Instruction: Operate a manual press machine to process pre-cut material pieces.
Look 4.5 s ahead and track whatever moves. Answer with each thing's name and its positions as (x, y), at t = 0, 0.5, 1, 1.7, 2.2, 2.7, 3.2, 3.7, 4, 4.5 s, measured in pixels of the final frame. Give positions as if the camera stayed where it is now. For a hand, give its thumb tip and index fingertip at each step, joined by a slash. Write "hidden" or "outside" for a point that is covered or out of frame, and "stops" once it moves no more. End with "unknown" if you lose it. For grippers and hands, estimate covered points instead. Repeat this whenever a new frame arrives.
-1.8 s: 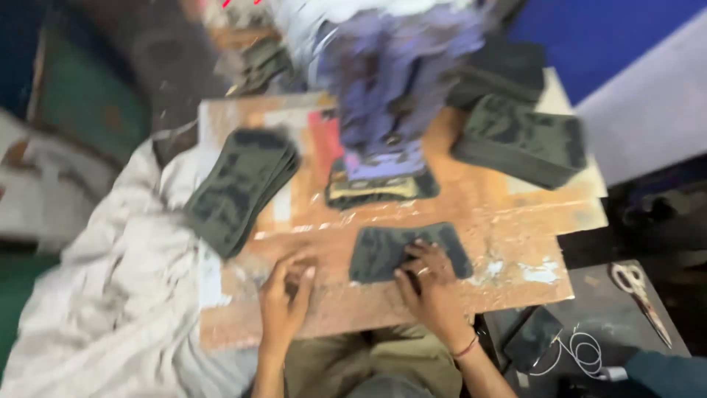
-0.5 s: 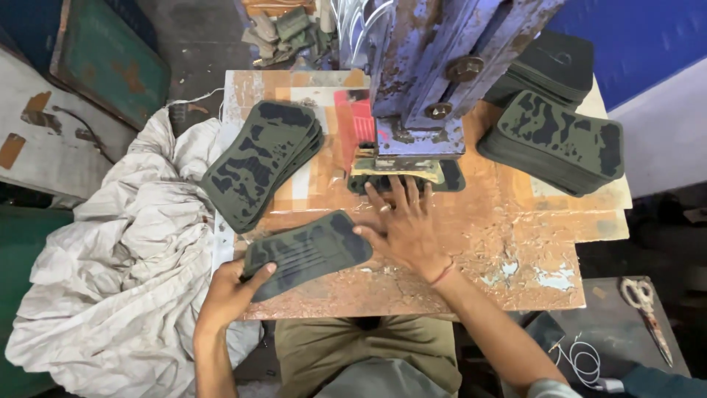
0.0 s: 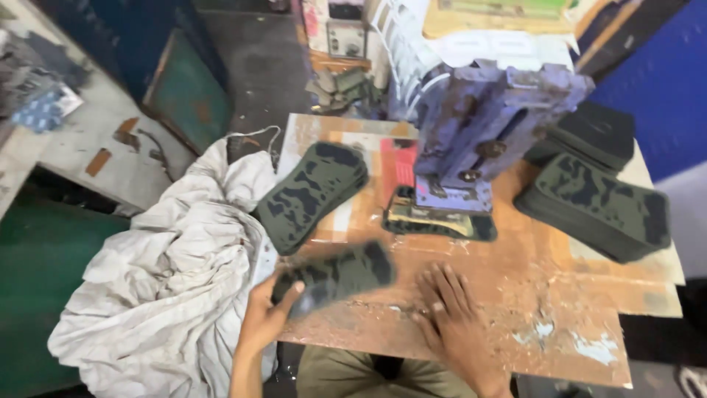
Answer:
green camouflage pad: (334, 277) (311, 192) (314, 194) (314, 194) (314, 194) (314, 194) (314, 194) (314, 194) (314, 194) hidden
green camouflage pad: (440, 223) (440, 223) (440, 223) (440, 223) (448, 215) (334, 289) (334, 291) (331, 294) (330, 287) (311, 185)
green camouflage pad: (603, 202) (603, 202) (602, 205) (521, 244) (469, 284) (457, 256) (436, 230) stops
green camouflage pad: hidden hidden hidden (604, 206) (604, 206) (604, 206) (604, 206) (587, 204) (590, 232) (598, 238)
stack of camouflage pads: (594, 211) (594, 211) (594, 211) (594, 211) (594, 211) (594, 211) (594, 211) (580, 215) (582, 244) (596, 259)
left hand: (298, 283)/(298, 272) (322, 215)/(290, 164) (320, 227)/(299, 167) (359, 227)/(337, 191) (400, 217)/(399, 203) (297, 309)/(302, 291) (302, 297)/(301, 299) (299, 300)/(300, 297) (298, 295)/(297, 290) (288, 203)/(270, 172)
right hand: (416, 313)/(423, 274) (467, 300)/(474, 275) (598, 238)/(600, 228) (564, 278)/(563, 267) (417, 340)/(434, 298) (407, 319)/(422, 269) (390, 274)/(401, 238) (622, 184)/(630, 190) (635, 242)/(642, 247) (572, 256)/(610, 234)

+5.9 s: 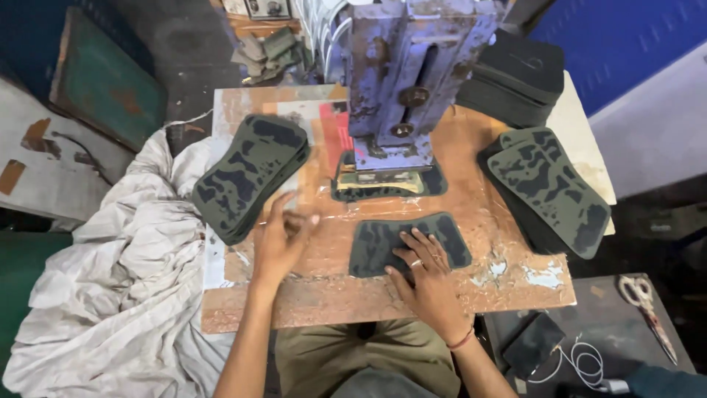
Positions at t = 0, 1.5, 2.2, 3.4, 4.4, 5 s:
green camouflage pad: (389, 186) (294, 269) (236, 156) (245, 171) (245, 171) hidden
green camouflage pad: (409, 244) (392, 184) (392, 184) (346, 222) (301, 266) (238, 159)
green camouflage pad: (549, 191) (549, 191) (556, 186) (415, 257) (386, 188) (386, 188)
green camouflage pad: hidden hidden hidden (551, 189) (551, 189) (543, 173)
left hand: (316, 220)/(295, 194) (259, 281)/(258, 277) (213, 189)/(199, 173) (306, 256)/(299, 224) (270, 281)/(267, 282) (217, 192)/(215, 184)
right hand: (390, 270)/(398, 253) (373, 284)/(378, 243) (528, 210)/(563, 175) (369, 325)/(382, 273) (376, 291)/(378, 252) (528, 199)/(554, 180)

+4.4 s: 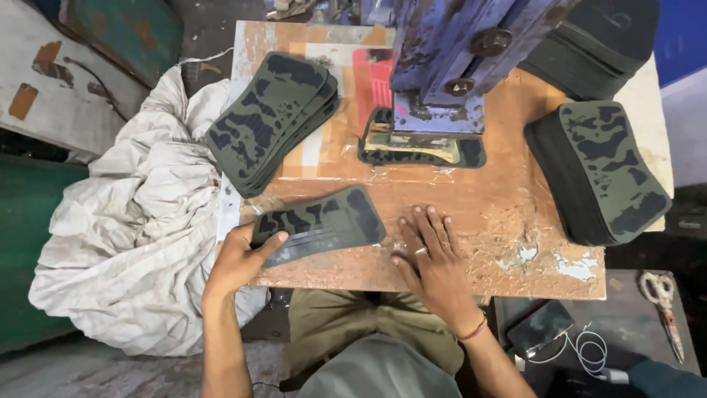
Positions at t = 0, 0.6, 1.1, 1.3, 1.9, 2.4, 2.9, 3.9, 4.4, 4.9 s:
green camouflage pad: (318, 226) (257, 101) (267, 112) (267, 112) (267, 112) (267, 112) (267, 112) hidden hidden hidden
green camouflage pad: (422, 151) (422, 151) (422, 151) (422, 151) (358, 194) (322, 227) (320, 232) (261, 110) stops
green camouflage pad: (613, 168) (606, 149) (497, 199) (447, 215) (450, 219) (431, 145) (422, 139) (422, 139) (439, 148) (304, 222)
green camouflage pad: hidden hidden (622, 167) (622, 167) (622, 167) (622, 167) (622, 167) (536, 174) (447, 219) (432, 178)
left hand: (284, 237)/(281, 238) (233, 137)/(231, 129) (247, 172)/(201, 144) (340, 176)/(319, 139) (307, 228)/(306, 193) (282, 230)/(281, 234) (278, 237)/(278, 240) (225, 146)/(179, 116) (377, 157)/(367, 127) (259, 242)/(263, 232)
right hand: (395, 259)/(403, 220) (579, 178)/(615, 159) (515, 226)/(530, 204) (433, 241)/(448, 231) (394, 279)/(411, 233) (367, 193)/(384, 144) (398, 247)/(406, 206) (528, 218)/(532, 190) (433, 238)/(441, 228) (386, 243)/(401, 189)

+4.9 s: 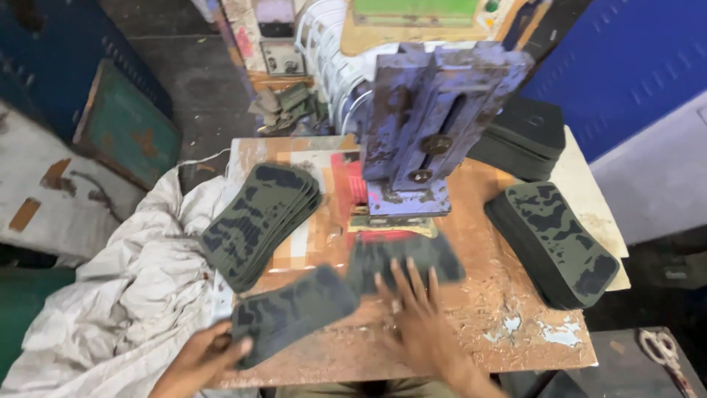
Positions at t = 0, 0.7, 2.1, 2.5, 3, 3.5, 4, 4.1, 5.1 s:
green camouflage pad: (295, 314) (304, 308) (264, 222) (264, 222) (264, 222) (264, 222) (264, 222) (264, 222) hidden
green camouflage pad: (405, 262) (396, 234) (396, 234) (398, 232) (294, 308) (300, 312) (300, 313) (297, 308) (259, 221)
green camouflage pad: (562, 240) (562, 240) (432, 290) (421, 291) (410, 265) (391, 238) stops
green camouflage pad: hidden hidden (551, 243) (551, 243) (551, 243) (551, 243) (551, 243) (551, 243) (426, 290)
left hand: (251, 340)/(254, 329) (262, 323)/(254, 333) (295, 244)/(264, 204) (353, 243)/(343, 219) (257, 341)/(258, 323) (267, 327)/(269, 327) (265, 331)/(264, 331) (259, 320)/(259, 318) (317, 271)/(296, 241)
right hand: (373, 327)/(381, 274) (380, 325)/(383, 281) (434, 318)/(443, 294) (413, 313)/(423, 301) (372, 336)/(379, 284) (352, 288)/(361, 245) (383, 338)/(386, 298) (389, 339)/(392, 299) (421, 317)/(431, 304)

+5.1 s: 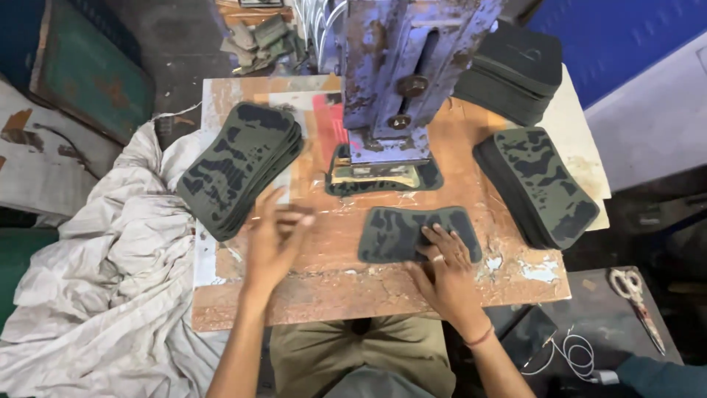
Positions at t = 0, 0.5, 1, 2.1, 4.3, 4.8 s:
green camouflage pad: (383, 180) (392, 176) (288, 264) (287, 269) (236, 163) (236, 163)
green camouflage pad: (419, 235) (418, 232) (388, 177) stops
left hand: (306, 217)/(283, 187) (346, 202)/(341, 185) (252, 282)/(251, 284) (253, 277)/(256, 275) unknown
right hand: (412, 262)/(423, 249) (395, 271)/(404, 242) (345, 230)/(356, 183) (333, 239)/(341, 205) (352, 280)/(349, 266) (354, 285)/(351, 272)

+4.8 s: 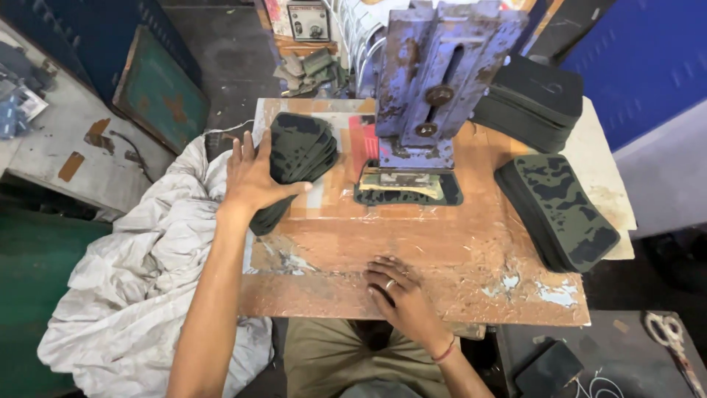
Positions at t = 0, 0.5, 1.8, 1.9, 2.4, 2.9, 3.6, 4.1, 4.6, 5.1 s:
green camouflage pad: (408, 192) (408, 192) (408, 192) (411, 191) (313, 259) (315, 263) (308, 260) (283, 170) (276, 174) (276, 174)
green camouflage pad: (566, 209) (561, 198) (422, 246) (422, 248) (420, 243) (407, 195) (406, 196) (406, 196) (406, 196) (393, 213)
green camouflage pad: hidden hidden (562, 210) (562, 210) (562, 210) (562, 210) (562, 210) (561, 209) (427, 244) (423, 250)
left hand: (307, 188)/(266, 126) (295, 199)/(283, 141) (357, 205)/(339, 178) (365, 199)/(353, 173) (278, 284)/(279, 259) (280, 275)/(283, 275) (272, 270)/(268, 276) (259, 193)/(247, 178) (342, 218)/(324, 188) (350, 238)/(345, 213)
right hand: (372, 292)/(370, 279) (537, 213)/(561, 194) (399, 277)/(406, 259) (399, 278)/(406, 261) (379, 307)/(393, 258) (361, 239)/(376, 201) (409, 290)/(412, 257) (548, 222)/(565, 211) (417, 270)/(429, 260) (390, 305)/(400, 264)

